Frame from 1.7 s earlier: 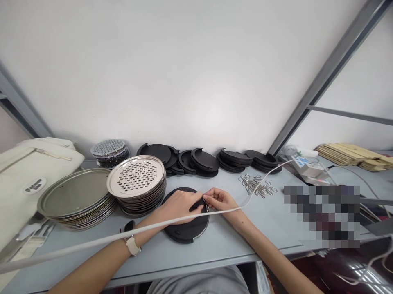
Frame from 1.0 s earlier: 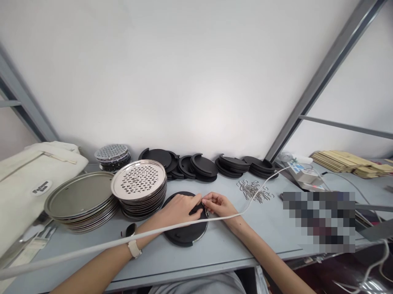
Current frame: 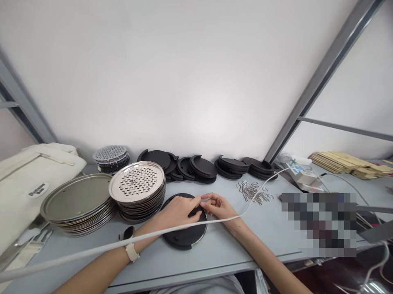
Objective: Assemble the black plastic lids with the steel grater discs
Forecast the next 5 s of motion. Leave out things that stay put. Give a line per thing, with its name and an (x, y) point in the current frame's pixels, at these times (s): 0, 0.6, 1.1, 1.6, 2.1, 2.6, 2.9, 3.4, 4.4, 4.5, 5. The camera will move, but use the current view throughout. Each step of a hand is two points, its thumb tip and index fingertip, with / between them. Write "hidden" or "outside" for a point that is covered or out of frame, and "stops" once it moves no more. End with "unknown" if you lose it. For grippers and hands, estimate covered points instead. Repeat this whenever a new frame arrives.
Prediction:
right hand: (201, 203)/(201, 200) (200, 203)/(207, 209) (203, 199)/(209, 210) (202, 198)/(207, 209) (202, 199)/(207, 210) (201, 199)/(207, 210) (201, 200)/(207, 210) (201, 199)/(207, 210) stops

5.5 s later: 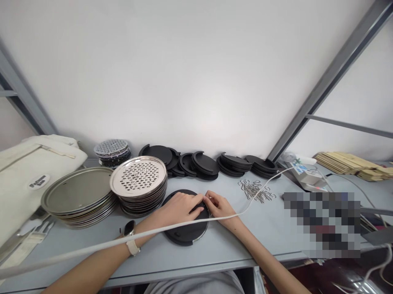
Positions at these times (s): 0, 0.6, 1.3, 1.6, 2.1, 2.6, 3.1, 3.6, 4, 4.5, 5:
right hand: (202, 197)/(210, 206) (204, 198)/(209, 208) (204, 199)/(208, 209) (206, 199)/(208, 209) (207, 203)/(206, 210) (207, 203)/(207, 211) (208, 208)/(206, 208) (209, 206)/(207, 210) (209, 206)/(208, 211) (207, 207)/(206, 212) (208, 202)/(207, 208)

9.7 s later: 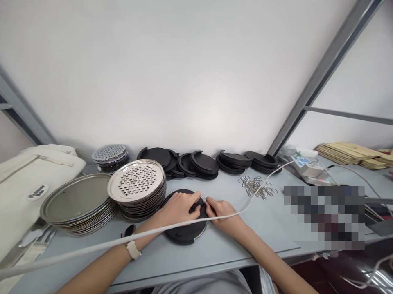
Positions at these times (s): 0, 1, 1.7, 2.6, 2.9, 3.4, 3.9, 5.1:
black plastic lid with steel disc: (185, 216) (184, 217) (186, 216) (184, 213) (185, 213) (185, 215) (185, 216) (188, 202)
small metal wire clip: (204, 199) (202, 199) (204, 199) (203, 205) (204, 201) (206, 200) (208, 197) (203, 176)
left hand: (198, 206)/(196, 207) (198, 208)/(196, 208) (199, 207)/(197, 205) (198, 202)/(196, 202) (198, 202)/(195, 203) (199, 206)/(195, 207) (198, 206)/(196, 206) (200, 191)/(199, 191)
right hand: (208, 205)/(208, 211) (207, 205)/(207, 210) (209, 204)/(208, 209) (207, 209)/(209, 216) (207, 207)/(210, 214) (207, 205)/(209, 209) (210, 200)/(207, 200) (207, 178)/(206, 182)

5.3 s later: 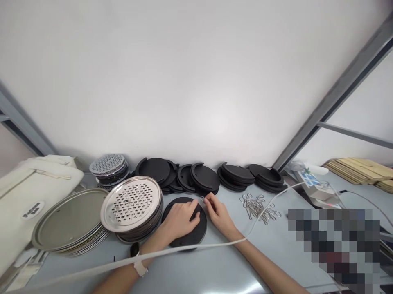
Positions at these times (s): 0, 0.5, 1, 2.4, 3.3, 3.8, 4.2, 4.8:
small metal wire clip: (202, 198) (198, 202) (201, 200) (200, 207) (200, 210) stops
right hand: (206, 200)/(207, 206) (201, 201)/(203, 209) (205, 199)/(206, 206) (203, 209)/(208, 215) (203, 209)/(205, 218) (202, 209)/(206, 219) stops

